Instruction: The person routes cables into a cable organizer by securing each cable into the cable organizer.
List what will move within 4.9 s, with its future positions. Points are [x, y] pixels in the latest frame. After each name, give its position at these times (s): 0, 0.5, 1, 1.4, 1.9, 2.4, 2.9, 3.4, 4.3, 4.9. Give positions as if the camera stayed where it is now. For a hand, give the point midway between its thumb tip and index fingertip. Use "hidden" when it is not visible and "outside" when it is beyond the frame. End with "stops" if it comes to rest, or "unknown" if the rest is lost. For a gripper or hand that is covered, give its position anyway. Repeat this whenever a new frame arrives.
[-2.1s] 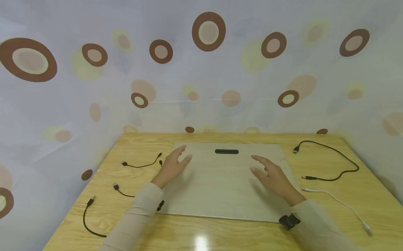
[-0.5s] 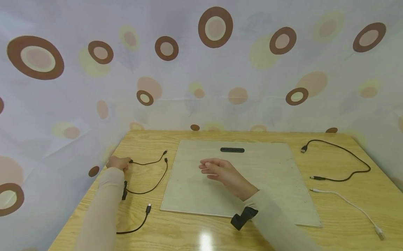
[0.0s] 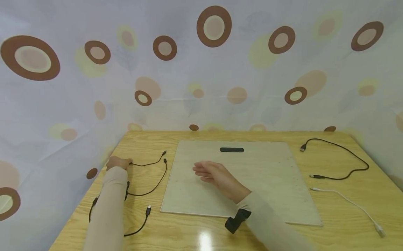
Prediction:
short black USB cable: [147, 165] [147, 165] [144, 165] [145, 166] [145, 160] [145, 156] [142, 154] [146, 155] [152, 162] [152, 166]
left hand: [137, 161] [134, 162] [135, 160] [140, 156] [140, 148] [140, 143] [140, 135] [142, 131] [151, 134] [153, 134]
right hand: [203, 162] [200, 164] [198, 164] [198, 165] [199, 165] [199, 167] [198, 168] [189, 169] [180, 168] [177, 173]

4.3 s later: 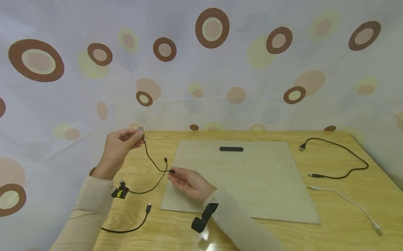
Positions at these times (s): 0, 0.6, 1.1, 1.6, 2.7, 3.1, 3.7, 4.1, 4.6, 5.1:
short black USB cable: [152, 160] [151, 164] [163, 159] [174, 157] [203, 161] [211, 164] [222, 167] [227, 165] stops
left hand: [151, 133] [153, 133] [160, 133] [167, 134] [199, 138] [208, 140] [221, 141] [229, 139] stops
right hand: [179, 166] [176, 172] [187, 172] [198, 174] [221, 179] [229, 181] [236, 185] [237, 184] [236, 181] [234, 179]

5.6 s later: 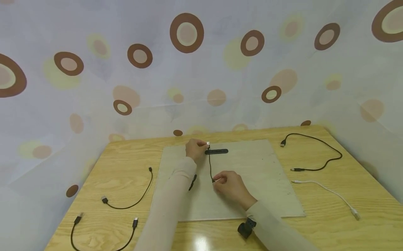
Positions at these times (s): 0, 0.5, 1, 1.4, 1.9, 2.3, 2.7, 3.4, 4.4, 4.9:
left hand: [212, 144] [213, 144] [212, 144] [212, 145] [212, 145] [212, 146] [212, 146] [213, 147] [204, 141] [184, 145]
right hand: [219, 180] [217, 180] [217, 181] [218, 180] [219, 182] [220, 182] [218, 183] [217, 186] [213, 180] [205, 177]

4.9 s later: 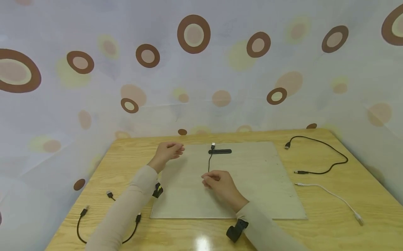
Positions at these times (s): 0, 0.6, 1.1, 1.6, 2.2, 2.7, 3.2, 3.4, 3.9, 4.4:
thin black USB cable: [114, 199] [114, 199] [114, 199] [140, 199] [140, 199] [140, 199] [140, 199] [140, 200] [138, 197] [136, 191]
left hand: [188, 144] [156, 165] [123, 183] [119, 192] [120, 194] [121, 193] [121, 191] [122, 189] [120, 174] [119, 164]
right hand: [208, 176] [198, 175] [190, 174] [191, 171] [192, 173] [193, 174] [192, 176] [191, 177] [189, 177] [187, 178]

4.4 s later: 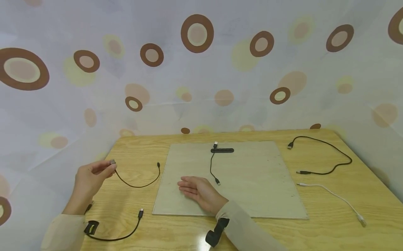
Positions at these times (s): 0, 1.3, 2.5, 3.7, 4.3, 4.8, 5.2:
thin black USB cable: [139, 187] [138, 181] [138, 186] [151, 194] [160, 197] [164, 196] [173, 195]
left hand: [123, 161] [125, 157] [123, 164] [129, 168] [143, 165] [154, 160] [164, 156]
right hand: [189, 176] [175, 171] [173, 170] [187, 167] [193, 168] [196, 171] [205, 173]

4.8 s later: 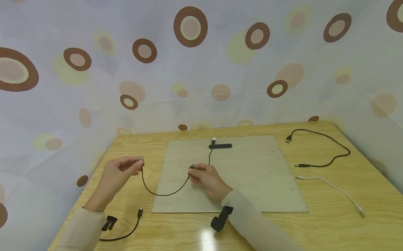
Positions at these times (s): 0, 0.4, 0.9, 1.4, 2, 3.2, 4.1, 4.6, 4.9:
thin black USB cable: [162, 195] [171, 194] [181, 191] [192, 182] [205, 181] [224, 179] [227, 178] stops
left hand: [150, 159] [161, 154] [177, 149] [187, 140] [199, 138] [219, 137] stops
right hand: [194, 168] [203, 171] [212, 171] [225, 170] [238, 173] [251, 180] [251, 184] [248, 186] [249, 187]

